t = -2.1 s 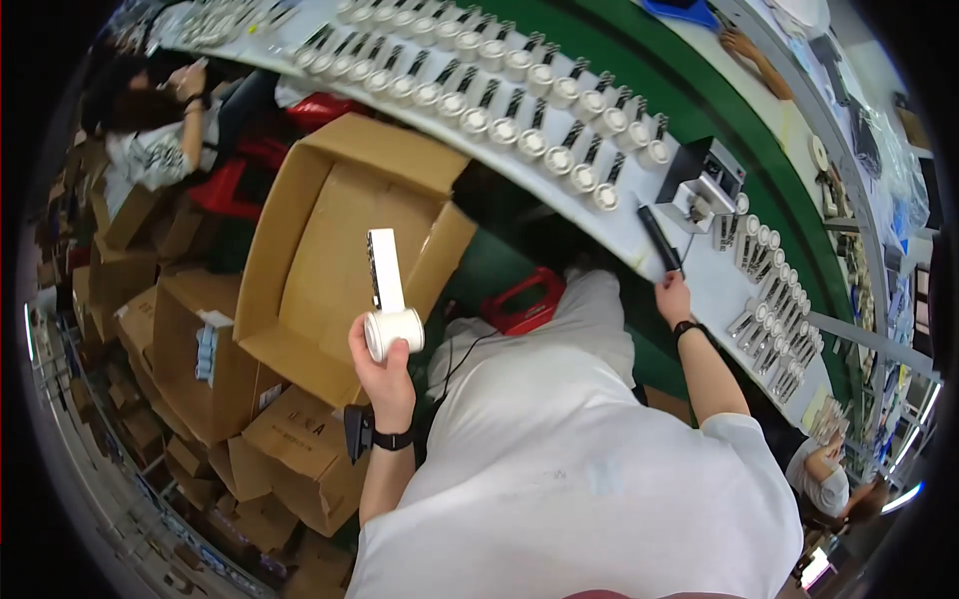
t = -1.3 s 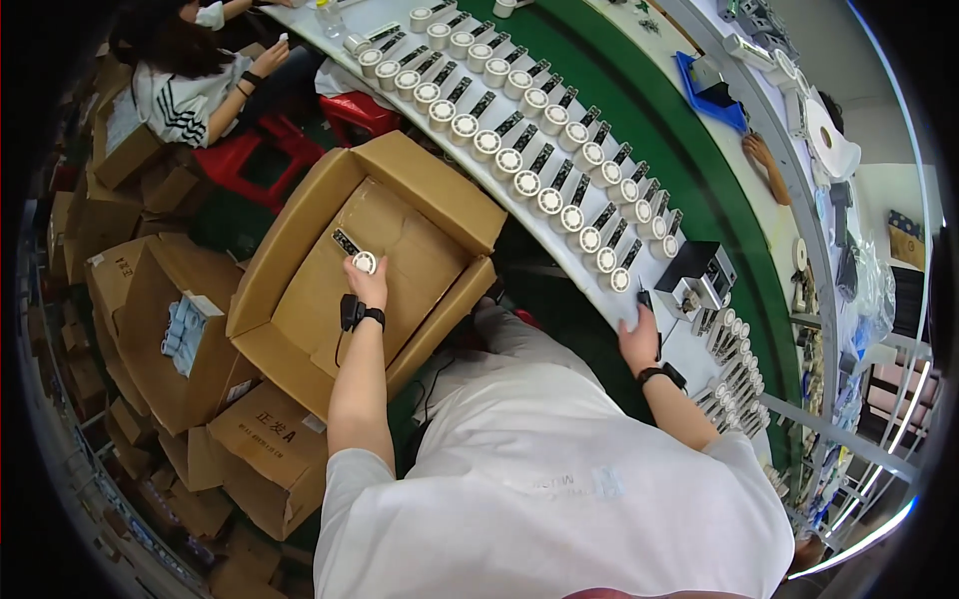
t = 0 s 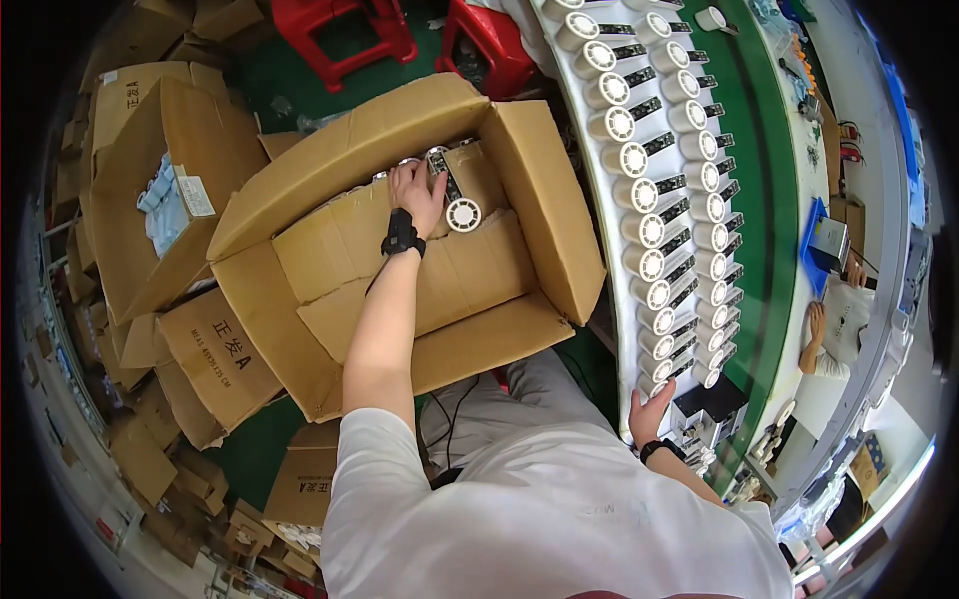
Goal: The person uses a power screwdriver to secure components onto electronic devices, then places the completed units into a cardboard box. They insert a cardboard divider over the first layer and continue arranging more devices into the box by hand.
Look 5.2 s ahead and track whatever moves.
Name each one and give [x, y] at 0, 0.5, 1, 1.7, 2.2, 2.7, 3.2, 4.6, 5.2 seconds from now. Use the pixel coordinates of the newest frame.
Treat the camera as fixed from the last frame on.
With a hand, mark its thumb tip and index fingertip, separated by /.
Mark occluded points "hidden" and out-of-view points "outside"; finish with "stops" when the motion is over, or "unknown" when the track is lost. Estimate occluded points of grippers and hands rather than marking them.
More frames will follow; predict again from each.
white handheld fan: [457, 202] [457, 202] [434, 197] [445, 167] [470, 154] [480, 160] stops
pair of white handheld fans: [664, 376] [664, 376] [664, 376] [664, 376] [666, 380] [657, 411] [427, 170] [433, 177] [433, 177]
pair of white handheld fans: [667, 334] [667, 334] [667, 334] [667, 334] [667, 334] [667, 334] [667, 334] [657, 333] [394, 226]
left hand: [440, 180]/[423, 160] [431, 204]/[415, 176] [454, 220]/[430, 203] [445, 182]/[426, 165] [482, 180]/[460, 169] [428, 260]/[422, 248] [368, 406]/[361, 390] [427, 377]/[423, 360] [354, 420]/[352, 402]
right hand: [637, 394]/[673, 378] [641, 396]/[673, 375] [663, 395]/[667, 372] [669, 373]/[670, 368] [667, 375]/[667, 369] [638, 424]/[641, 394] [416, 195]/[427, 194] [668, 340]/[666, 329] [380, 250]/[402, 248]

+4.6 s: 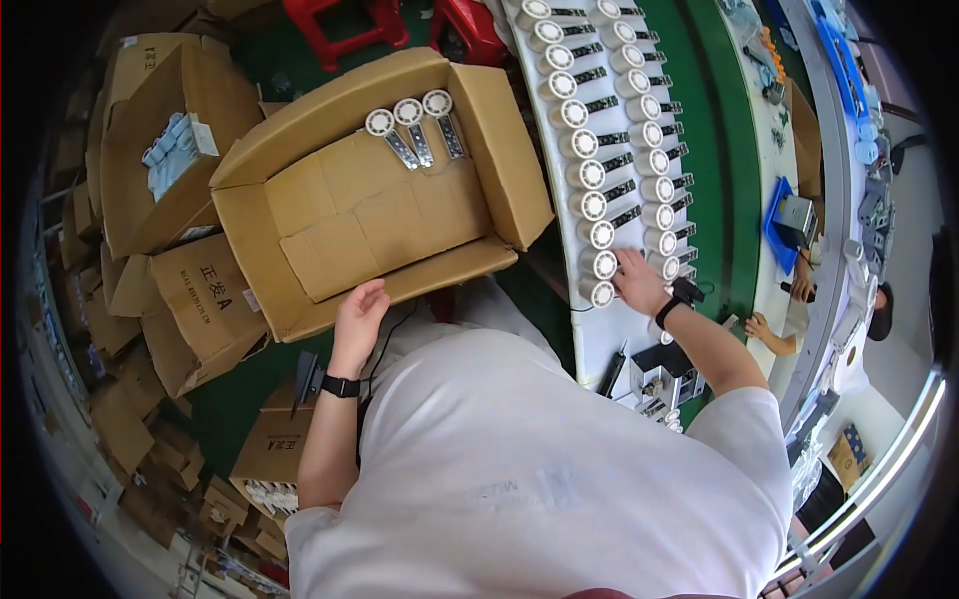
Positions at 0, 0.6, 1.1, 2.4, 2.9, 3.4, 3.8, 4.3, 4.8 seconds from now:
pair of white handheld fans: [608, 279] [369, 167] [368, 143] [364, 143] [363, 149] [366, 149] [351, 153] [368, 153] [351, 155]
pair of white handheld fans: [604, 219] [604, 219] [604, 219] [610, 215] [412, 209] [318, 172] [314, 177] [317, 177] [304, 179]
left hand: [384, 294]/[383, 281] [317, 340]/[317, 325] [292, 367]/[293, 354] [369, 191]/[359, 193] [380, 166]/[365, 162] [305, 196]/[310, 194] [318, 185]/[304, 179] [317, 191]/[301, 179] [300, 193]/[291, 181]
right hand: [620, 286]/[618, 275] [354, 188]/[374, 189] [366, 161]/[383, 153] [598, 251]/[599, 230] [405, 245]/[421, 247] [317, 200]/[333, 193] [351, 176]/[358, 164] [392, 168]/[403, 164] [610, 221]/[617, 217]

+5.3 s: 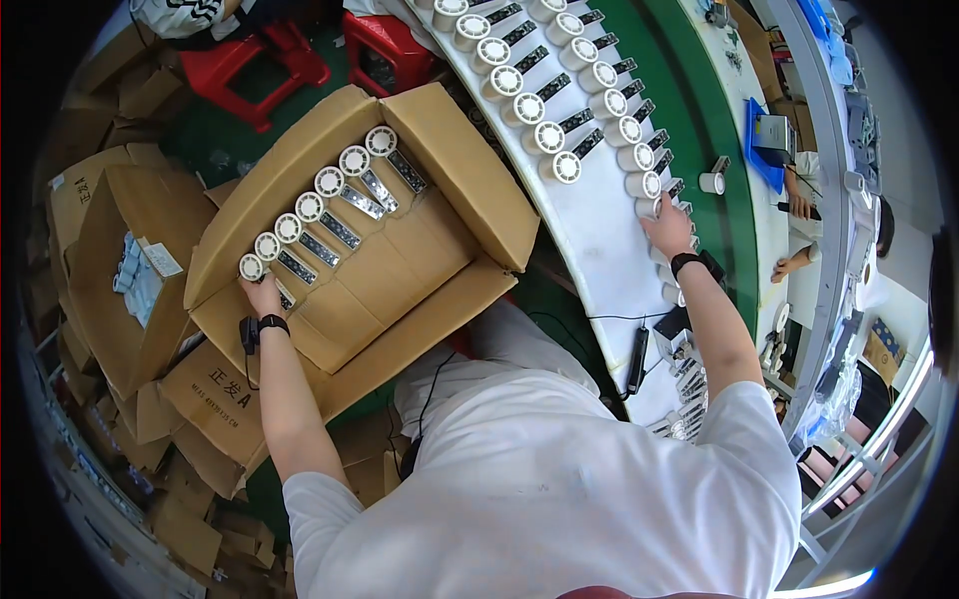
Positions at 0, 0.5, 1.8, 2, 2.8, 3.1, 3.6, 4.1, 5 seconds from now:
white handheld fan: [572, 160] [576, 164] [247, 300] stops
pair of white handheld fans: hidden hidden hidden hidden [669, 261] [672, 261] [686, 276] [438, 274] [445, 258]
left hand: [268, 273]/[249, 263] [316, 326]/[299, 319] [374, 392]/[367, 373] [364, 389]/[359, 373] [354, 293]/[334, 259] [360, 299]/[337, 261] [370, 294]/[344, 259] [377, 292]/[348, 256] [370, 298]/[343, 265]
right hand: [648, 222]/[660, 197] [591, 164]/[578, 146] [280, 301]/[292, 291] [412, 292]/[419, 285] [649, 260]/[681, 263] [653, 265]/[682, 270] [663, 279]/[683, 286] [451, 322]/[465, 276] [502, 275]/[517, 246]

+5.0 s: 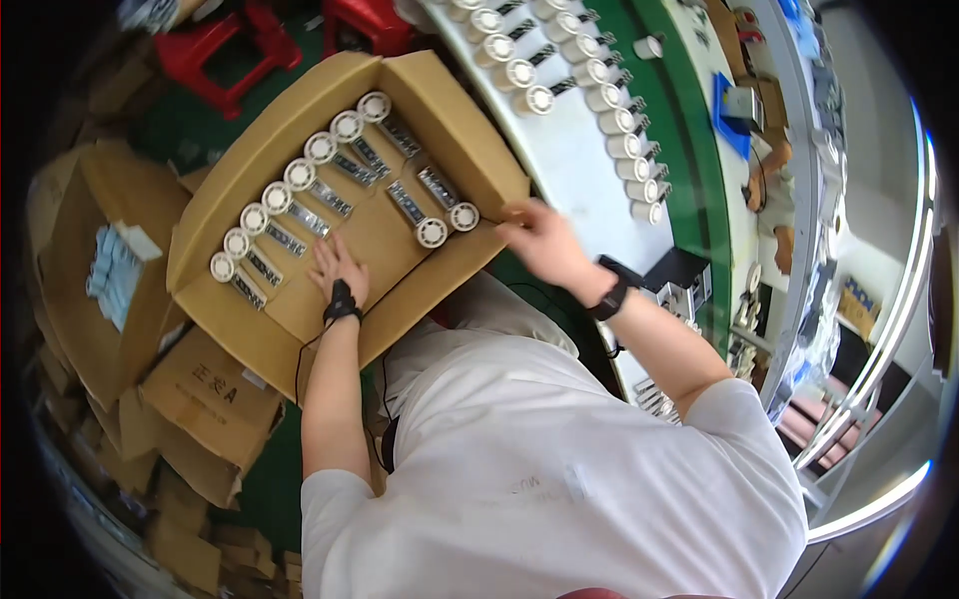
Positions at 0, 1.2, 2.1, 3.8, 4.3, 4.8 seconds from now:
pair of white handheld fans: [653, 202] [536, 207] [391, 245] [402, 255] stops
pair of white handheld fans: [637, 157] [637, 157] [637, 157] [351, 283] [354, 290] [350, 292]
left hand: [361, 266]/[333, 232] [445, 221]/[435, 218] [395, 251]/[389, 260] [339, 271]/[350, 276] [338, 287]/[340, 298] [347, 302]/[341, 311]
right hand: [506, 228]/[517, 201] [530, 246]/[555, 202] [403, 274]/[409, 248] [353, 311]/[360, 284] [494, 198]/[500, 177] [585, 98]/[614, 93]

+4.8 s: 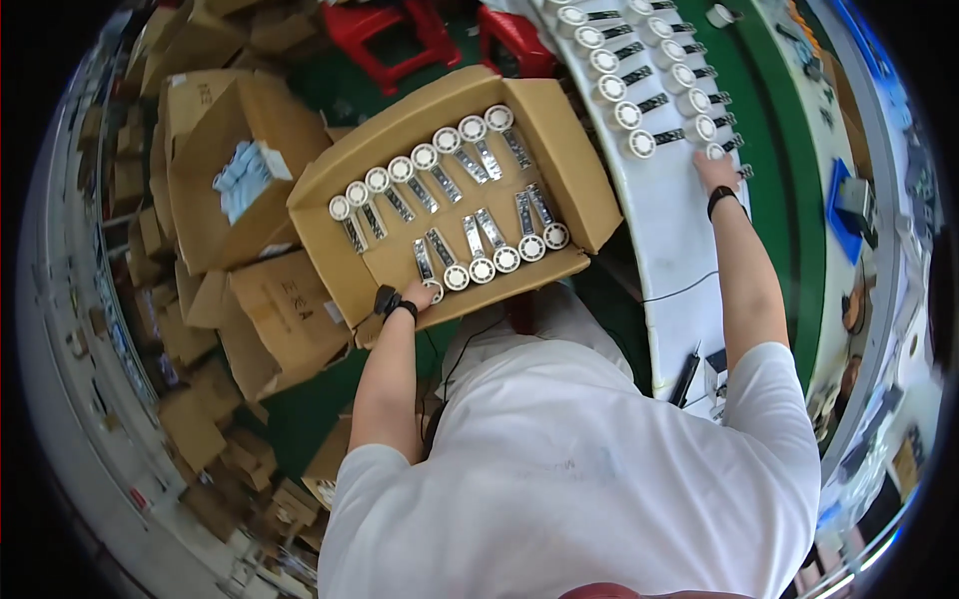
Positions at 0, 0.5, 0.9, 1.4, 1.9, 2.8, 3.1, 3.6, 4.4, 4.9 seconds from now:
pair of white handheld fans: [722, 159] [729, 185] [490, 227] [395, 283] [400, 288] [410, 280] stops
left hand: [435, 284]/[427, 290] [447, 285]/[435, 290] [381, 323]/[382, 311] [352, 322]/[350, 309] [403, 296]/[398, 290] [355, 337]/[345, 321] outside unknown
right hand: [691, 154]/[722, 154] [706, 181]/[730, 186] [507, 261]/[519, 221] [400, 309]/[401, 284] [449, 298]/[457, 283] [520, 289]/[521, 279] [493, 304]/[497, 298] [424, 330]/[430, 321] [642, 320]/[638, 325] [581, 369]/[574, 367]

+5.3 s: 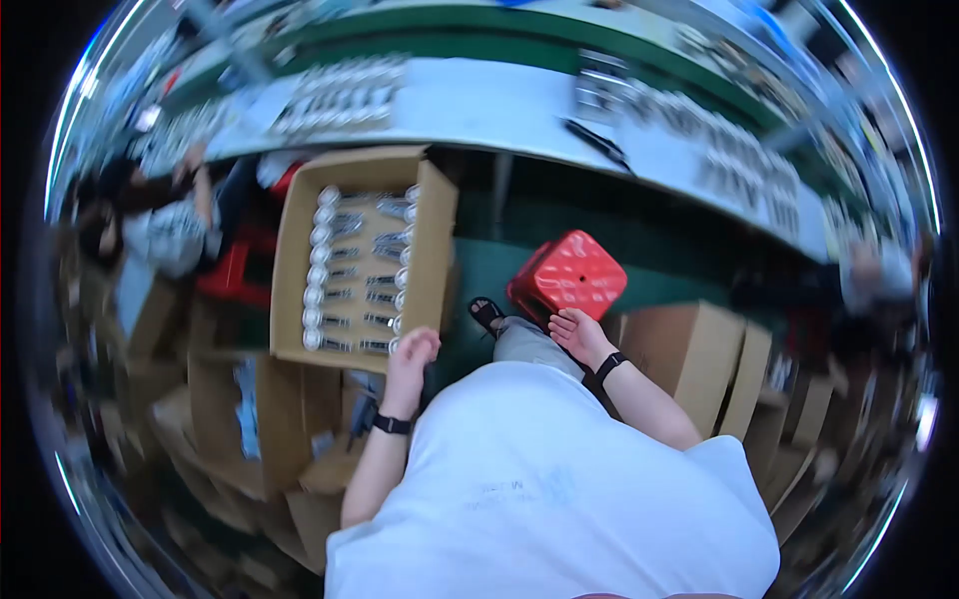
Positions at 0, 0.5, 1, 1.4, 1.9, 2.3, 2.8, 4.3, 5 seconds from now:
cardboard divider sheet: hidden hidden [646, 579] [646, 579] [646, 579] [650, 554] [669, 569] outside outside
cardboard divider sheet: hidden [669, 550] [669, 550] [669, 550] [669, 550] [663, 528] [670, 557] [654, 587] [673, 576]
left hand: [425, 342]/[430, 331] [501, 427]/[506, 422] [533, 451]/[531, 446] [550, 457]/[549, 455] [495, 499]/[494, 499] [466, 577]/[462, 575] [484, 580]/[481, 577] outside [651, 583]/[654, 574]
right hand: [570, 308]/[560, 312] [622, 497]/[618, 493] [584, 581]/[585, 578] outside [665, 570]/[671, 571] [673, 543]/[672, 544] [687, 564]/[684, 561] outside outside

